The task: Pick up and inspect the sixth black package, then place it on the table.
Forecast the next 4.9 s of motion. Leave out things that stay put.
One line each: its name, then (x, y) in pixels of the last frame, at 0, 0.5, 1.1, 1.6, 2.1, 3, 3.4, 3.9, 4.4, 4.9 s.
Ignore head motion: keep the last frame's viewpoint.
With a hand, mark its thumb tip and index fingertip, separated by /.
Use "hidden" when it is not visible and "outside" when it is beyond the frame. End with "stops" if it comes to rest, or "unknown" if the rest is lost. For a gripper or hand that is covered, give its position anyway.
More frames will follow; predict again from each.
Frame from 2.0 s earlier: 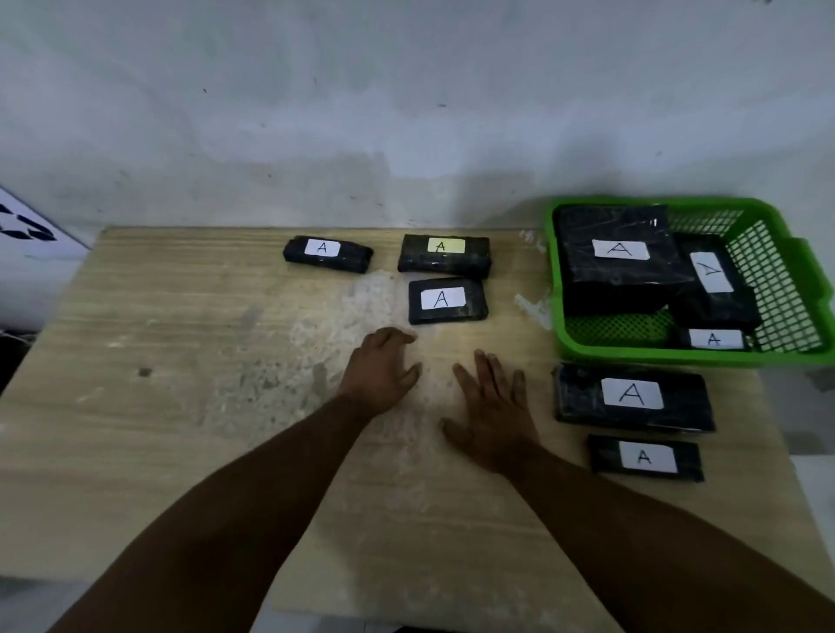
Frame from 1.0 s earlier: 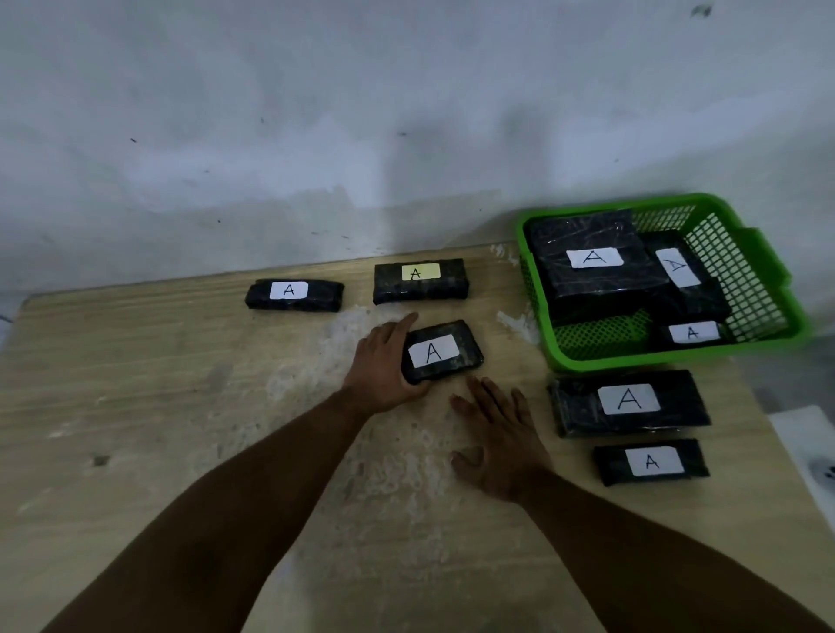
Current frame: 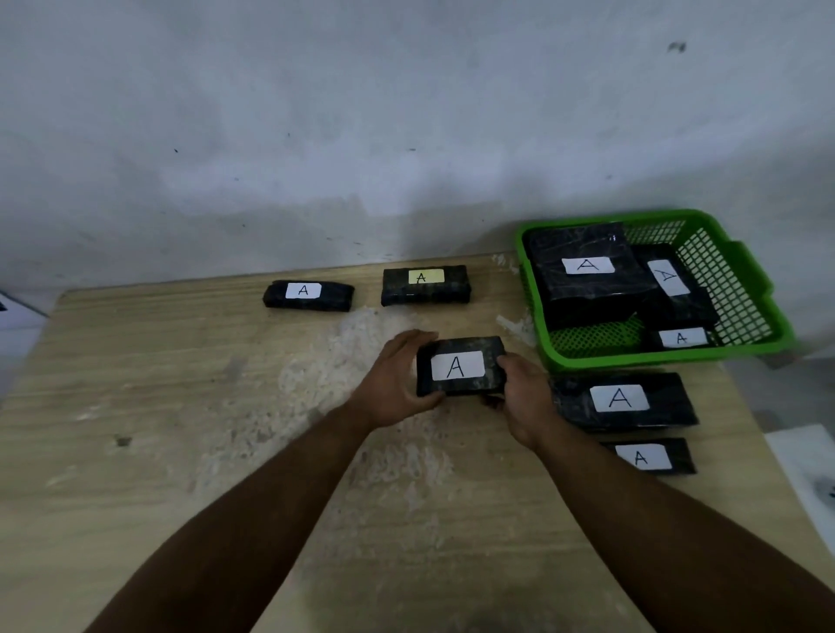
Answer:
short flat black package with white A label: (461, 367) (462, 365) (457, 365) (456, 365) (453, 365) (455, 368) (453, 368) (448, 368) (443, 367) (435, 363)
left hand: (443, 389)/(431, 333) (418, 364)/(421, 344) (416, 358)/(421, 344) (427, 344)/(428, 332) (431, 353)/(433, 330) (411, 350)/(418, 331) (413, 360)/(417, 343) (408, 353)/(415, 345) (407, 352)/(418, 349) (405, 358)/(421, 347)
right hand: (500, 360)/(487, 361) (502, 357)/(489, 359) (462, 384)/(478, 352) (463, 375)/(476, 351) (490, 345)/(469, 357) (495, 371)/(489, 338) (492, 368)/(490, 338) (454, 376)/(484, 337) (471, 354)/(460, 342) (459, 350)/(449, 339)

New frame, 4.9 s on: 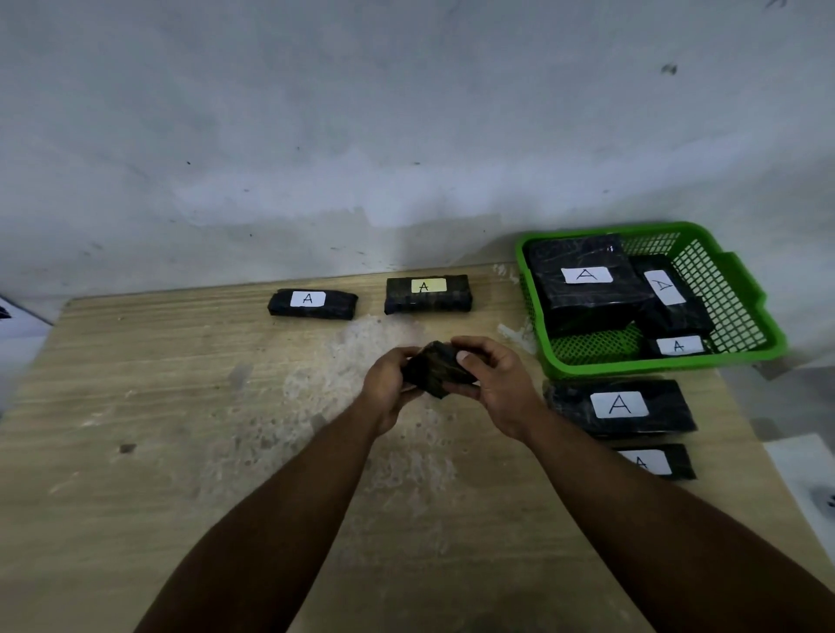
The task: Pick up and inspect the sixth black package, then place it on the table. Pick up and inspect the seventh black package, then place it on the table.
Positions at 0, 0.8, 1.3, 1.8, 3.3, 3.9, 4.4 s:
short flat black package with white A label: (438, 369) (455, 364) (458, 348) (443, 387) (508, 415) (491, 425) (491, 425)
left hand: (408, 364)/(424, 354) (447, 349)/(449, 331) (414, 335)/(424, 342) (408, 377)/(411, 356) (425, 488)/(402, 397) (392, 408)/(388, 378) (411, 340)/(400, 292)
right hand: (462, 356)/(453, 346) (472, 369)/(453, 372) (479, 359)/(479, 344) (464, 407)/(475, 386) (458, 450)/(455, 392) (431, 511)/(419, 453) (433, 513)/(419, 452)

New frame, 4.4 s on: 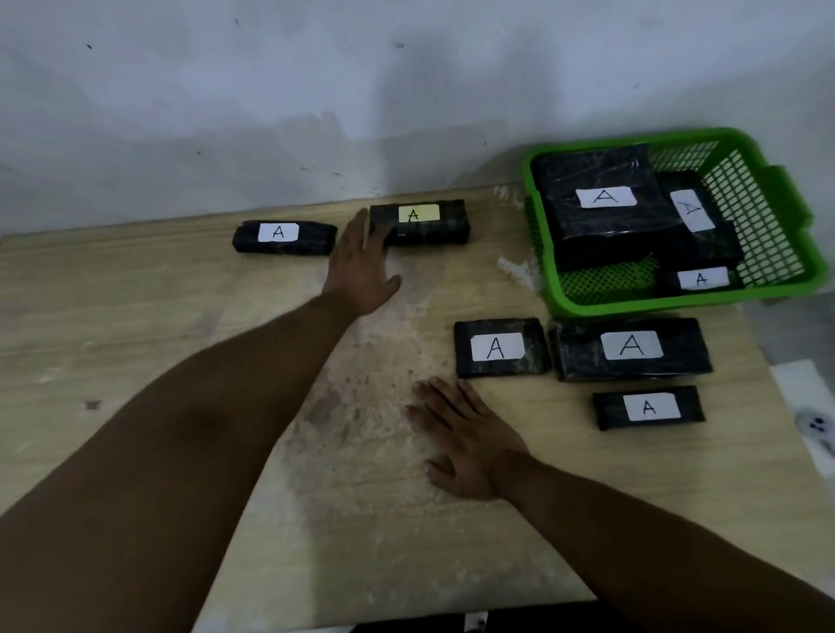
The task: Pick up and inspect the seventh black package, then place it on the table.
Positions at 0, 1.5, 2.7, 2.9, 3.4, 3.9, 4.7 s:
black package with yellow A label: (419, 222) (440, 300) (466, 348) (465, 345) (456, 350) (453, 344) (461, 345)
left hand: (399, 279)/(385, 221) (414, 340)/(405, 280) (408, 350)/(414, 323) (407, 348)/(413, 324) (416, 320)/(418, 337) (425, 328)/(411, 305) (400, 325)/(405, 316)
right hand: (427, 462)/(411, 401) (496, 350)/(493, 329) (530, 319)/(522, 314) (512, 326)/(519, 312) (473, 362)/(501, 309) (509, 321)/(494, 315) (495, 323)/(496, 323)

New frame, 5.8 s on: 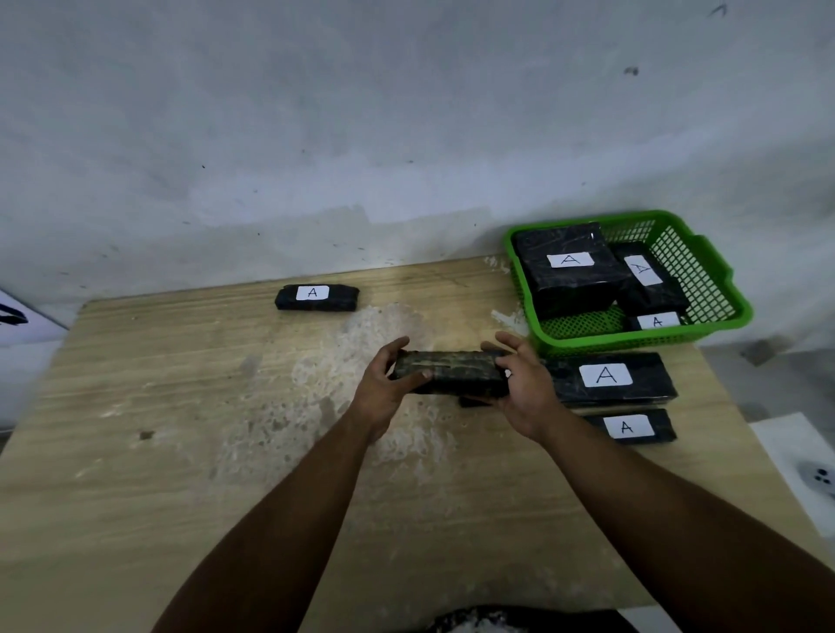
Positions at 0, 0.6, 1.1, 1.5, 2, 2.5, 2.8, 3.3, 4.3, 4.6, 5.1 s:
black package with yellow A label: (451, 372) (453, 371) (456, 371) (455, 373) (445, 362) (457, 353) (457, 350) (455, 361) stops
left hand: (426, 371)/(413, 341) (407, 364)/(409, 353) (420, 354)/(422, 358) (423, 351)/(423, 362) (411, 355)/(421, 361) (405, 345)/(416, 337) (408, 348)/(414, 333) (404, 352)/(414, 350) (419, 348)/(413, 337) (409, 354)/(408, 345) (396, 350)/(408, 340)
right hand: (498, 361)/(491, 339) (501, 356)/(503, 333) (469, 381)/(496, 338) (469, 376)/(487, 339) (480, 348)/(470, 330) (498, 343)/(483, 349) (495, 344)/(482, 345) (501, 341)/(491, 343) (483, 349)/(489, 334) (494, 348)/(487, 327) (501, 364)/(491, 341)

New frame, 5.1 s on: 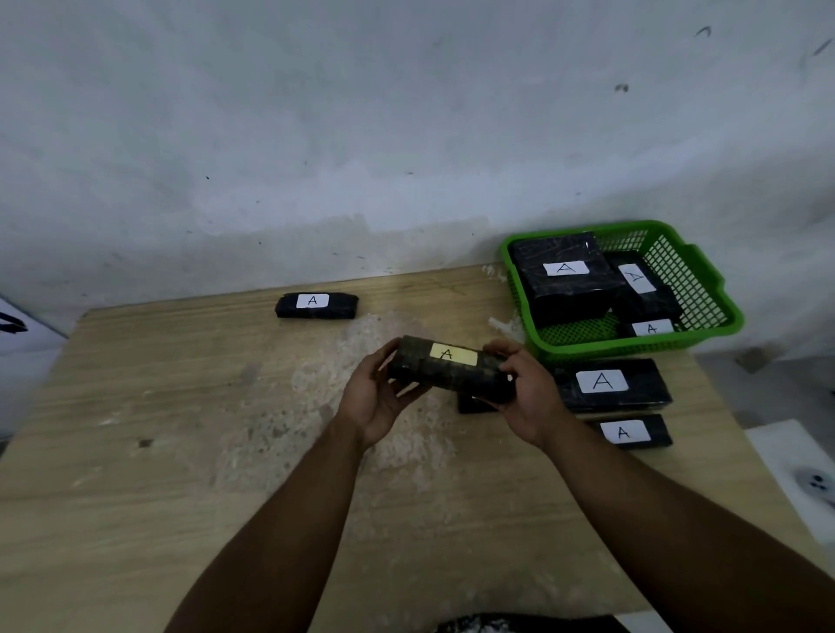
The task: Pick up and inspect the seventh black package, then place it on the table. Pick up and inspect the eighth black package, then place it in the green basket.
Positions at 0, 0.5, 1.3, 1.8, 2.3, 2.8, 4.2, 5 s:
black package with yellow A label: (451, 367) (452, 395) (507, 437) (483, 440) (491, 441) stops
narrow black package with white A label: (316, 305) (316, 305) (316, 305) (316, 305) (316, 305) (315, 303) (390, 377) (435, 381)
left hand: (396, 356)/(407, 346) (418, 397)/(414, 376) (433, 492)/(382, 408) (407, 456)/(373, 407) (329, 411)/(324, 393) (314, 332)/(312, 293) (373, 402)/(377, 361) (387, 386)/(389, 368)
right hand: (500, 370)/(489, 347) (462, 421)/(477, 377) (521, 462)/(512, 400) (458, 438)/(452, 393) (351, 435)/(367, 381) (351, 434)/(369, 379) (427, 361)/(420, 344) (466, 374)/(476, 354)

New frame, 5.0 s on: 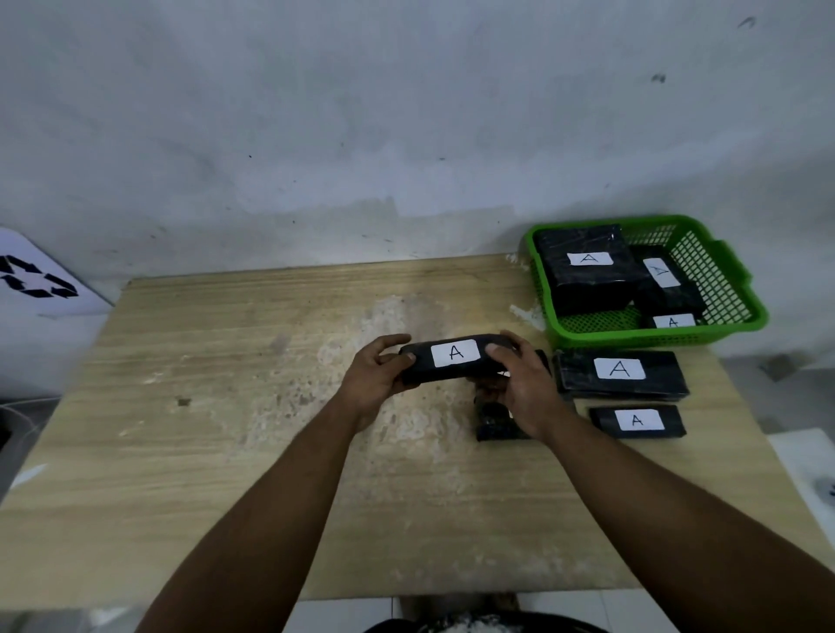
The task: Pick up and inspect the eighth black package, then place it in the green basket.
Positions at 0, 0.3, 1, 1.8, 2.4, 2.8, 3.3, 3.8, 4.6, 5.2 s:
narrow black package with white A label: (457, 358) (463, 364) (463, 370) (462, 369) (462, 373) (460, 375) (461, 371) (459, 370) (450, 367) (468, 356)
left hand: (411, 359)/(413, 343) (422, 355)/(427, 355) (433, 363)/(426, 352) (419, 358)/(416, 351) (429, 359)/(424, 355) (430, 368)/(426, 347) (416, 373)/(419, 359) (420, 365)/(426, 367) (411, 367)/(420, 362) (421, 351)/(432, 335)
right hand: (487, 352)/(497, 335) (481, 369)/(503, 338) (504, 356)/(495, 348) (510, 350)/(493, 351) (480, 366)/(485, 349) (512, 362)/(499, 339) (505, 362)/(499, 343) (479, 380)/(498, 336) (487, 346)/(479, 335) (510, 357)/(496, 351)

